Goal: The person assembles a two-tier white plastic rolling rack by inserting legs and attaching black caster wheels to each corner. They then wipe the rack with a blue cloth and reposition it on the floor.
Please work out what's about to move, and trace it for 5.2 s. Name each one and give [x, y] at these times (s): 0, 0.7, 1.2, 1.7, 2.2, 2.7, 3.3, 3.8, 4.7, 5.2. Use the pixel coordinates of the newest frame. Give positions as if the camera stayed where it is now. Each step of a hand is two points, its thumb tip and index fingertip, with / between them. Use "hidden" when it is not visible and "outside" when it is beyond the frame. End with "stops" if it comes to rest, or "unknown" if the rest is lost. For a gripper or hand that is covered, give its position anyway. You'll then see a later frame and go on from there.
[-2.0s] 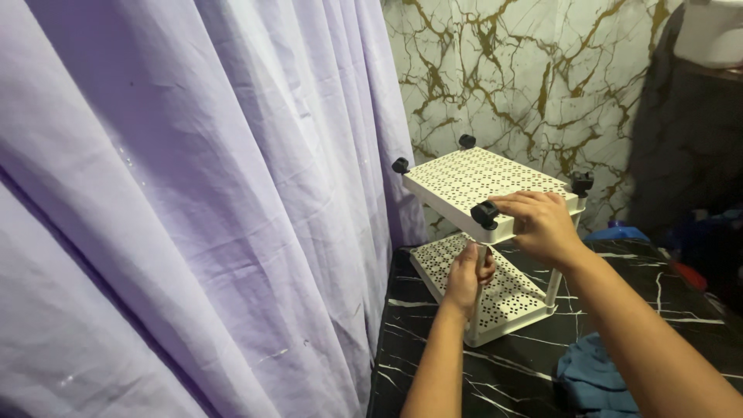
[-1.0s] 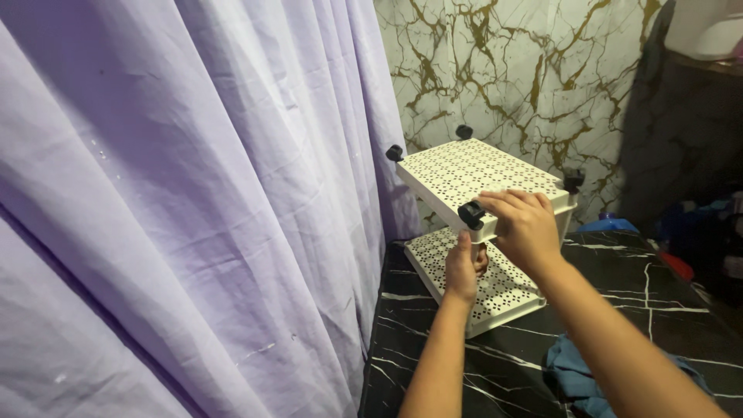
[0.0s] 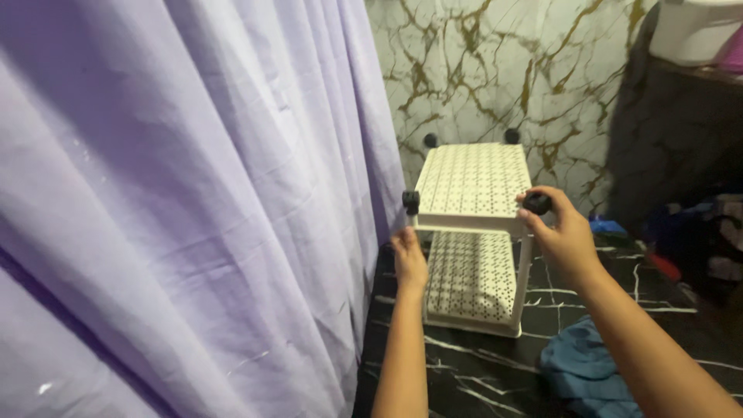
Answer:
white two-tier plastic rolling rack: [471, 223] [476, 217] [498, 223] [503, 230] [503, 227] [506, 226] [501, 226] [477, 219] stops
left hand: [408, 228]/[408, 230] [459, 240]/[471, 224] [432, 234]/[446, 237] [405, 231]/[435, 242] [414, 230]/[438, 245] [415, 233]/[436, 236] [410, 230]/[429, 233] [446, 240]/[444, 238] [432, 237]/[455, 239] [443, 241]/[452, 233]
right hand: [521, 214]/[530, 192] [459, 254]/[480, 208] [467, 231]/[452, 198] [460, 230]/[448, 201] [462, 226]/[446, 198] [461, 222]/[448, 204] [509, 236]/[507, 196] [475, 228]/[467, 187] [478, 253]/[474, 206] [472, 229]/[470, 216]

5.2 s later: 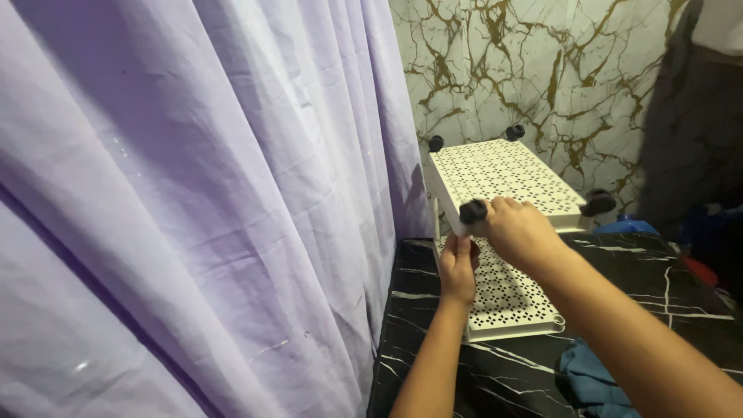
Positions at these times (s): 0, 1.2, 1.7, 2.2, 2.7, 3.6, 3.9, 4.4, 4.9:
white two-tier plastic rolling rack: [502, 221] [504, 218] [504, 219] [502, 218] [488, 237] [495, 228] [485, 225] [488, 224] [494, 219]
left hand: [465, 236]/[474, 229] [458, 233]/[483, 239] [454, 233]/[486, 240] [465, 232]/[483, 240] [412, 238]/[432, 237] [474, 239]/[430, 208] [441, 224]/[419, 207] [437, 221]/[418, 204] [433, 215]/[417, 201]
right hand: [495, 225]/[494, 212] [511, 216]/[507, 217] [504, 227]/[490, 229] [501, 225]/[491, 200] [586, 198]/[560, 175] [491, 241]/[491, 213] [583, 209]/[604, 191] [594, 198]/[579, 208] [601, 196]/[582, 210]

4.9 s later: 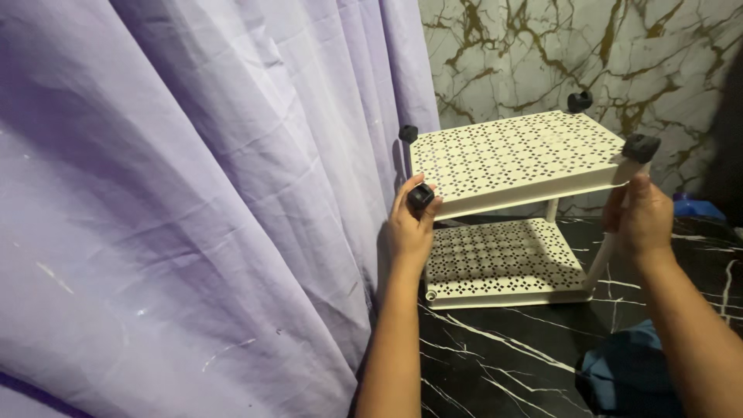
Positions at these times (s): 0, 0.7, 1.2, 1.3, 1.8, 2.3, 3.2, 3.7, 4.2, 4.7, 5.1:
white two-tier plastic rolling rack: [511, 204] [512, 206] [511, 210] [512, 209] [514, 211] [508, 213] [504, 209] [526, 215] [528, 218] [524, 223] [511, 221]
left hand: [439, 198]/[423, 180] [438, 194]/[422, 180] [437, 197]/[421, 181] [436, 198]/[419, 182] [437, 201]/[422, 186] [436, 205]/[417, 186] [425, 211]/[402, 195] [562, 261]/[549, 248] [451, 222]/[463, 233] [432, 223]/[466, 225] [444, 220]/[464, 233]
right hand: [642, 182]/[616, 197] [658, 170]/[607, 202] [647, 166]/[605, 199] [651, 164]/[609, 189] [645, 165]/[610, 183] [646, 171]/[602, 203] [630, 184]/[598, 209] [543, 253]/[570, 244] [499, 263]/[504, 243] [502, 224]/[485, 205] [506, 222]/[485, 206]

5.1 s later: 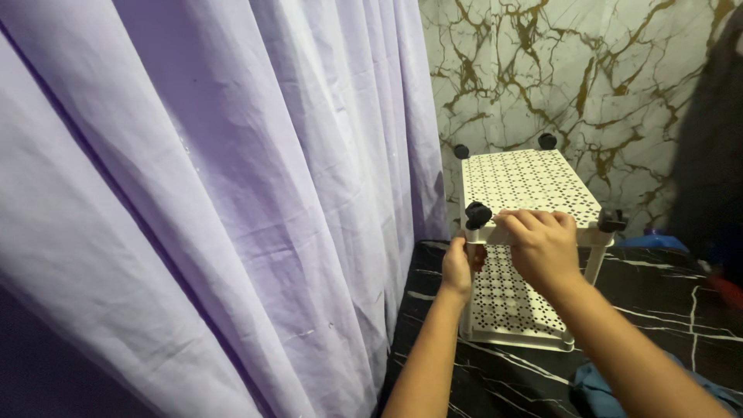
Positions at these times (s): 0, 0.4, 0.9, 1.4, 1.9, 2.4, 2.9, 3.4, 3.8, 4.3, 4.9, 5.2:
white two-tier plastic rolling rack: [522, 232] [519, 231] [522, 222] [497, 224] [498, 233] [504, 233] stops
left hand: [461, 232]/[479, 244] [458, 236]/[475, 243] [456, 240]/[472, 251] [425, 235]/[447, 225] [452, 221]/[443, 201] [438, 221]/[456, 203] [441, 221]/[461, 204] [450, 219]/[465, 204] [474, 234]/[457, 203] [468, 220]/[453, 213] [481, 221]/[454, 223] [472, 219]/[455, 228]
right hand: [520, 232]/[502, 218] [508, 229]/[494, 210] [614, 170]/[619, 182] [552, 272]/[551, 251] [584, 251]/[582, 232] [477, 247]/[469, 219] [470, 244]/[463, 223] [470, 213]/[460, 196] [473, 219]/[464, 203] [472, 225]/[456, 207] [481, 225]/[454, 204] [471, 223]/[450, 207]

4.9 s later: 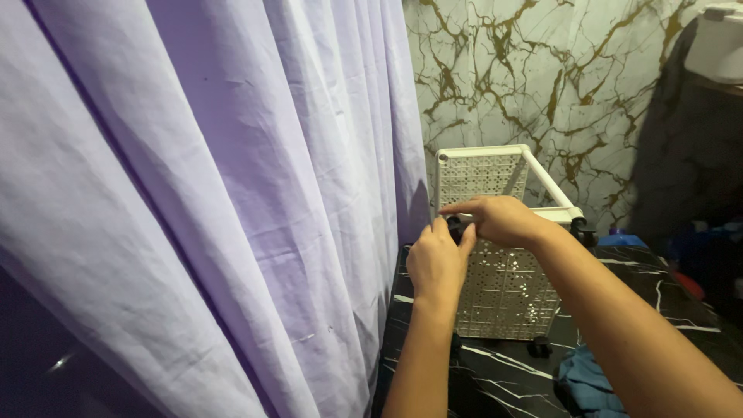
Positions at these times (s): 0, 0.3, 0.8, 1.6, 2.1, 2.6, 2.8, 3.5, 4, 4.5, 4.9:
left hand: [472, 226]/[444, 228] [462, 225]/[445, 234] [464, 230]/[450, 227] [459, 219]/[450, 214] [464, 233]/[458, 212] [470, 234]/[455, 218] [471, 228]/[456, 219] [458, 240]/[448, 228] [474, 230]/[452, 226] [461, 222]/[450, 203] [460, 227]/[457, 205]
right hand: [470, 230]/[443, 210] [461, 228]/[439, 213] [477, 228]/[453, 205] [462, 229]/[449, 210] [463, 226]/[449, 206] [479, 228]/[447, 206] [474, 228]/[449, 204] [475, 228]/[454, 202] [481, 227]/[453, 203] [478, 226]/[456, 208] [474, 231]/[458, 211]

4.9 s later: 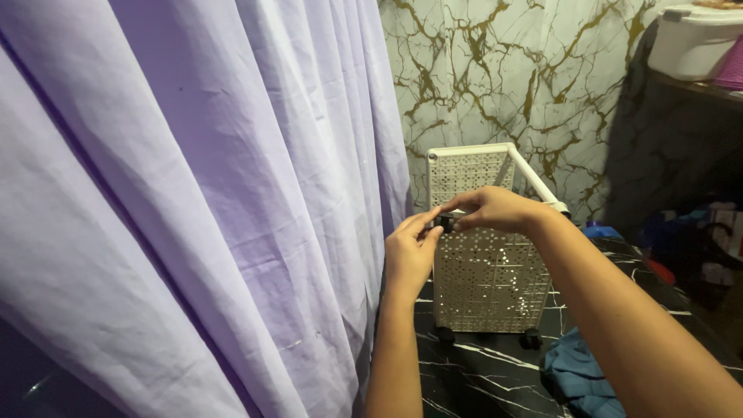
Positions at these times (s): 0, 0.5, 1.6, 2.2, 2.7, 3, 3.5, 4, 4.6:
blue cloth: [576, 374] [576, 374] [576, 374] [583, 382] [411, 254] [424, 269] [429, 271] [435, 265] [432, 262]
left hand: [442, 227]/[438, 205] [438, 226]/[434, 212] [506, 297]/[510, 305] [598, 389]/[585, 364] [419, 240]/[404, 221] [415, 224]/[415, 216] [439, 233]/[425, 212] [428, 225]/[420, 220] [436, 224]/[422, 217]

